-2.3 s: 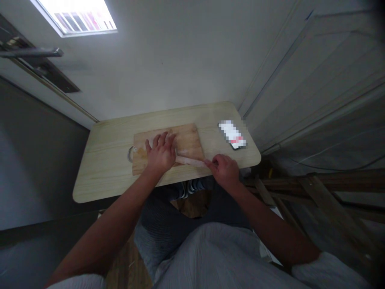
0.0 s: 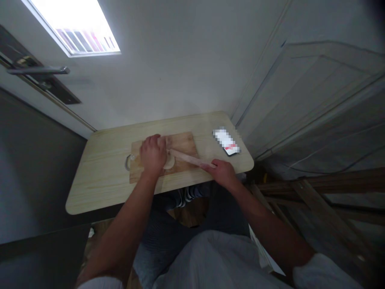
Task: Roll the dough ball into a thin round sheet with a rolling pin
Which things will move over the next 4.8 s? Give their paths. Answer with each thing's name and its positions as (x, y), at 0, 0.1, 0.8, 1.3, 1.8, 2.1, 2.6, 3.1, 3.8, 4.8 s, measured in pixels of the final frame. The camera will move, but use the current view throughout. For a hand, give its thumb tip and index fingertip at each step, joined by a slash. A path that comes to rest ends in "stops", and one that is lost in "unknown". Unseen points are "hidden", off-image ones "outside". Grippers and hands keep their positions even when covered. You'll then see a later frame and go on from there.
wooden rolling pin: (189, 159) (192, 157) (187, 164) (184, 165) (185, 167) (187, 166) (188, 163) (187, 168) (189, 167) (189, 161)
pale flattened dough: (167, 161) (165, 158) (166, 162) (166, 166) (169, 168) stops
left hand: (165, 142)/(162, 139) (161, 152)/(153, 148) (162, 159)/(155, 157) (162, 146)/(161, 144) (177, 146)/(177, 140) (180, 142)/(179, 137) (181, 139)/(180, 134) (178, 147)/(177, 140) (177, 149)/(177, 143) (180, 139)/(179, 136)
right hand: (202, 165)/(214, 172) (205, 165)/(216, 174) (200, 170)/(211, 177) (195, 174)/(206, 177) (196, 175)/(207, 175) (200, 173)/(210, 173) (202, 170)/(212, 173) (200, 176)/(212, 175) (203, 175)/(211, 173) (205, 165)/(212, 167)

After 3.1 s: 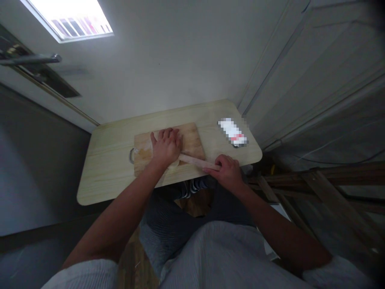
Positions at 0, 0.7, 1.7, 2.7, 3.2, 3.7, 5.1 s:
wooden rolling pin: (190, 160) (192, 159) (192, 153) (191, 163) (196, 159) (195, 151) (191, 155)
pale flattened dough: (173, 161) (173, 163) (173, 160) (171, 158) (171, 157) (169, 155) (168, 152)
left hand: (180, 139)/(179, 131) (179, 140)/(179, 135) (182, 130)/(181, 127) (181, 145)/(179, 135) (187, 136)/(186, 128) (158, 142)/(150, 138) (165, 132)/(166, 132)
right hand: (204, 168)/(216, 167) (207, 167)/(215, 164) (208, 157)/(216, 159) (206, 174)/(214, 171) (212, 169)/(217, 174) (207, 167)/(215, 173) (205, 166)/(214, 167)

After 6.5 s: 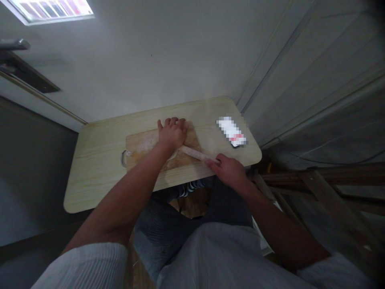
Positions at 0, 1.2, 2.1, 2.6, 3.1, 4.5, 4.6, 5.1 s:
wooden rolling pin: (194, 153) (188, 168) (195, 163) (200, 161) (198, 158) (184, 149) (186, 149) (188, 151)
pale flattened dough: (169, 157) hidden hidden hidden (171, 152) (158, 152) (159, 151) (150, 151)
left hand: (186, 127)/(185, 121) (177, 146)/(177, 134) (187, 134)/(187, 127) (193, 128)/(191, 121) (165, 109)/(165, 108) (149, 147)/(150, 141) (150, 145)/(150, 141) (180, 132)/(178, 129)
right hand: (207, 161)/(217, 166) (202, 184)/(211, 185) (213, 177)/(218, 188) (218, 168)/(216, 185) (219, 171)/(214, 183) (202, 159)/(201, 153) stops

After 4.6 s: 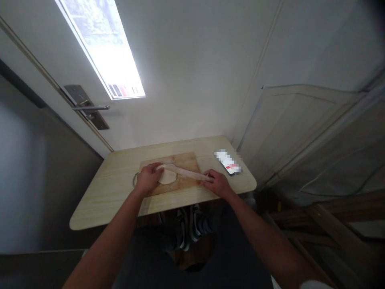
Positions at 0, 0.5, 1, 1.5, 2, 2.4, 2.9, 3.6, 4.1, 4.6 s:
pale flattened dough: (167, 173) (161, 172) (159, 172) (159, 174) (159, 173) (169, 176) (171, 176) (170, 175) (170, 175) (174, 171)
left hand: (161, 168)/(161, 166) (186, 159)/(184, 158) (187, 157)/(186, 155) (186, 166)/(185, 160) (188, 161)/(187, 156) (178, 159)/(177, 155) (176, 161)/(176, 155) (182, 157)/(182, 153) (183, 156)/(183, 154) (175, 169)/(175, 160)
right hand: (201, 183)/(203, 178) (201, 181)/(205, 179) (204, 177)/(207, 179) (203, 181)/(206, 180) (202, 181)/(207, 180) (202, 184)/(207, 183) (203, 198)/(207, 198) (212, 186)/(215, 186) (212, 184)/(215, 187) (209, 193)/(214, 191)

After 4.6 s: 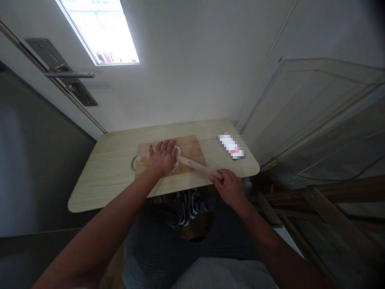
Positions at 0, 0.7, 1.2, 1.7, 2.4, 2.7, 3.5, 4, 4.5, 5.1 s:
wooden rolling pin: (192, 164) (186, 175) (185, 178) (189, 178) (188, 177) (186, 177) (193, 167) (199, 161) (200, 157) (200, 157)
pale flattened dough: (174, 154) (173, 157) (171, 159) (163, 155) (163, 155) (173, 157) stops
left hand: (176, 152)/(175, 142) (175, 143)/(176, 137) (183, 143)/(184, 137) (194, 141)/(194, 136) (194, 141)/(193, 136) (179, 145)/(180, 138) (180, 142)/(180, 136) (185, 134)/(185, 131) (185, 129)/(183, 130) (187, 130)/(185, 131)
right hand: (211, 177)/(216, 175) (198, 200)/(203, 199) (190, 210)/(196, 211) (191, 210)/(200, 212) (192, 211)/(199, 211) (198, 207)/(201, 201) (210, 181)/(213, 181) (220, 167)/(222, 168) (218, 165)/(223, 164) (218, 165)/(223, 164)

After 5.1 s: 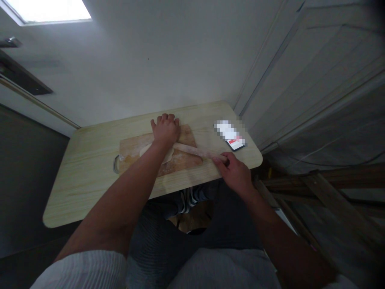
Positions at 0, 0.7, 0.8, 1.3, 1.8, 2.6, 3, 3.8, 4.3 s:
wooden rolling pin: (195, 151) (190, 159) (190, 161) (184, 168) (189, 149) (193, 147) (191, 148) (188, 160) (186, 164)
pale flattened dough: (162, 153) (155, 154) (156, 154) (161, 150) (159, 152) (159, 151) (163, 155) (165, 160) (165, 160)
left hand: (177, 119)/(175, 120) (172, 136)/(172, 130) (170, 140)/(171, 133) (163, 157)/(162, 144) (158, 158)/(144, 147) (153, 153)/(146, 139) (156, 151)/(153, 143) (170, 139)/(172, 137) (171, 146)/(172, 136)
right hand: (216, 159)/(221, 157) (211, 171)/(216, 167) (211, 173)/(216, 169) (205, 181)/(210, 180) (203, 164)/(210, 166) (205, 165)/(210, 165) (205, 166)/(210, 167) (203, 172)/(209, 172) (205, 176)/(210, 175)

